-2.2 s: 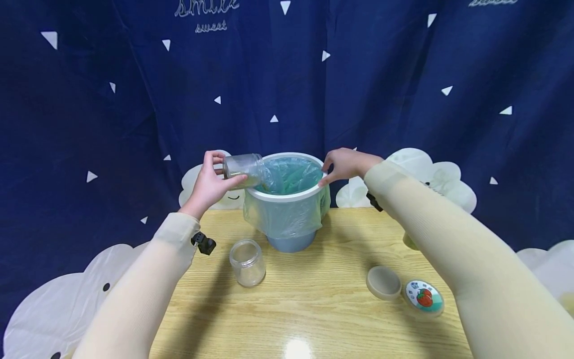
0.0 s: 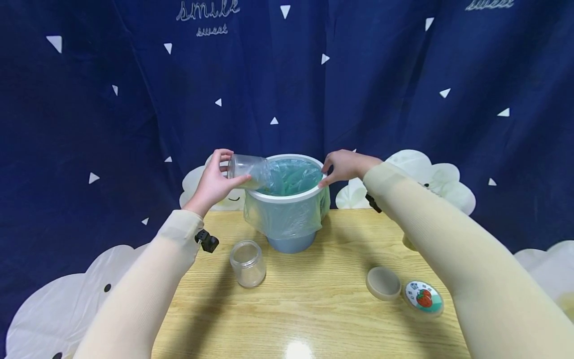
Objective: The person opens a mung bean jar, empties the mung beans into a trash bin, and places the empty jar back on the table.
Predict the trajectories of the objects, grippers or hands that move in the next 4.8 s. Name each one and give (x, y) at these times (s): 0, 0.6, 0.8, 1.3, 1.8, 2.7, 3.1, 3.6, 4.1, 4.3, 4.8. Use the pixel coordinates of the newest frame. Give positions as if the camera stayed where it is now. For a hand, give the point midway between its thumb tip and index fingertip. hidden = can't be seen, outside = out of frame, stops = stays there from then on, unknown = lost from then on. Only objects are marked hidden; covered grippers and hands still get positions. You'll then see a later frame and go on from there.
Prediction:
clear plastic jar without lid: (249, 172) (251, 171) (253, 171) (257, 171) (264, 171) (270, 173) (270, 173) (265, 172) (261, 179) (261, 185) (269, 205)
left hand: (244, 164) (246, 164) (248, 163) (255, 161) (266, 162) (274, 168) (268, 166) (258, 173) (254, 184) (255, 191) (267, 209)

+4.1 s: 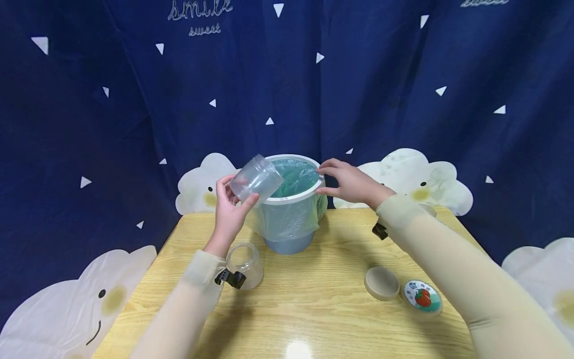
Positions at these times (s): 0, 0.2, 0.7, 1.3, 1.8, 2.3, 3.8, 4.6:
clear plastic jar without lid: (257, 181) (256, 186) (265, 207) (276, 234) (285, 254) (287, 262) (284, 277) (288, 278)
left hand: (249, 185) (250, 192) (263, 211) (278, 240) (288, 259) (288, 266) (285, 279) (280, 287)
right hand: (320, 182) (321, 185) (338, 205) (355, 231) (363, 251) (366, 268) (369, 279) (372, 281)

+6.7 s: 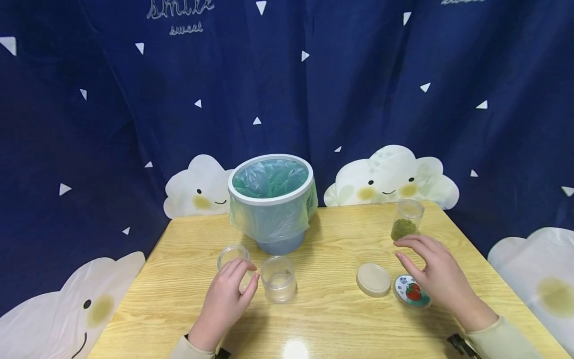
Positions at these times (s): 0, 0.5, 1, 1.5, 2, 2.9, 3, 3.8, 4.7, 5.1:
clear jar of mung beans: (406, 222) (406, 222) (406, 222) (406, 222) (404, 223) (404, 222) (404, 222) (401, 217) (373, 214) (358, 224)
clear screw lid of the mung bean jar: (411, 206) (411, 206) (411, 206) (411, 206) (407, 206) (407, 205) (407, 205) (405, 199) (377, 193) (363, 202)
left hand: (260, 273) (261, 271) (267, 270) (272, 268) (273, 264) (279, 265) (278, 266) (274, 254) (289, 232) (302, 231)
right hand: (398, 251) (409, 229) (411, 207) (404, 204) (401, 205) (403, 206) (403, 206) (400, 198) (368, 193) (354, 199)

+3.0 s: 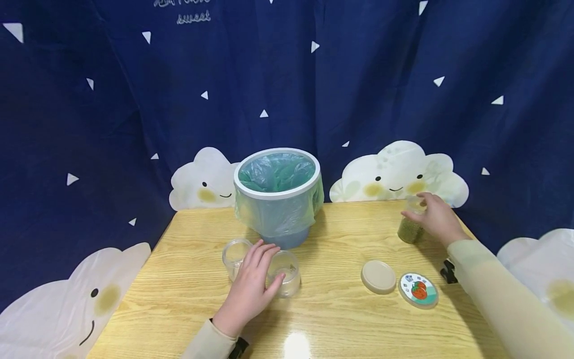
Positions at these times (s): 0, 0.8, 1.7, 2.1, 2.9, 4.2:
clear jar of mung beans: (413, 220) (409, 215) (382, 211) (367, 221) (345, 237) (335, 253)
clear screw lid of the mung bean jar: (416, 202) (415, 197) (387, 190) (372, 199) (351, 213) (350, 238)
left hand: (284, 261) (280, 250) (295, 227) (308, 227) (333, 240) (335, 261)
right hand: (411, 203) (408, 196) (377, 190) (362, 195) (340, 211) (338, 234)

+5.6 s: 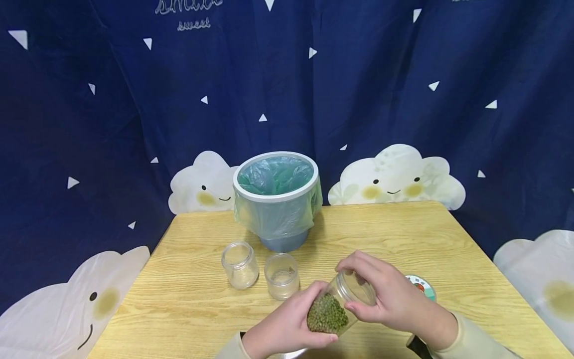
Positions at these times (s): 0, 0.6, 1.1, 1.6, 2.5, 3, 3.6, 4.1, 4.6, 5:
clear jar of mung beans: (339, 303) (333, 292) (329, 283) (328, 283) (328, 289) (327, 291) (328, 289) (329, 292) (330, 295) (330, 298)
clear screw lid of the mung bean jar: (356, 287) (353, 278) (348, 270) (348, 270) (350, 279) (350, 282) (349, 279) (351, 283) (354, 288) (352, 291)
left hand: (340, 314) (332, 300) (327, 289) (327, 289) (327, 295) (326, 298) (325, 295) (327, 298) (328, 300) (327, 303)
right hand: (340, 287) (341, 276) (343, 266) (345, 267) (350, 279) (353, 284) (348, 274) (347, 280) (350, 291) (352, 299)

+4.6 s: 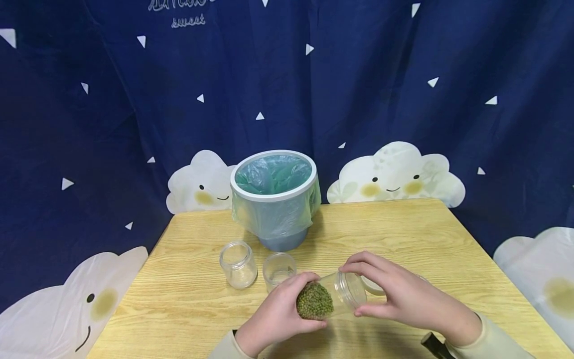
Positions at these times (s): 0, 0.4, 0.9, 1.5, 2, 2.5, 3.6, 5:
right hand: (348, 292) (351, 300) (344, 286) (341, 287) (348, 302) (344, 295) (350, 306) (346, 302)

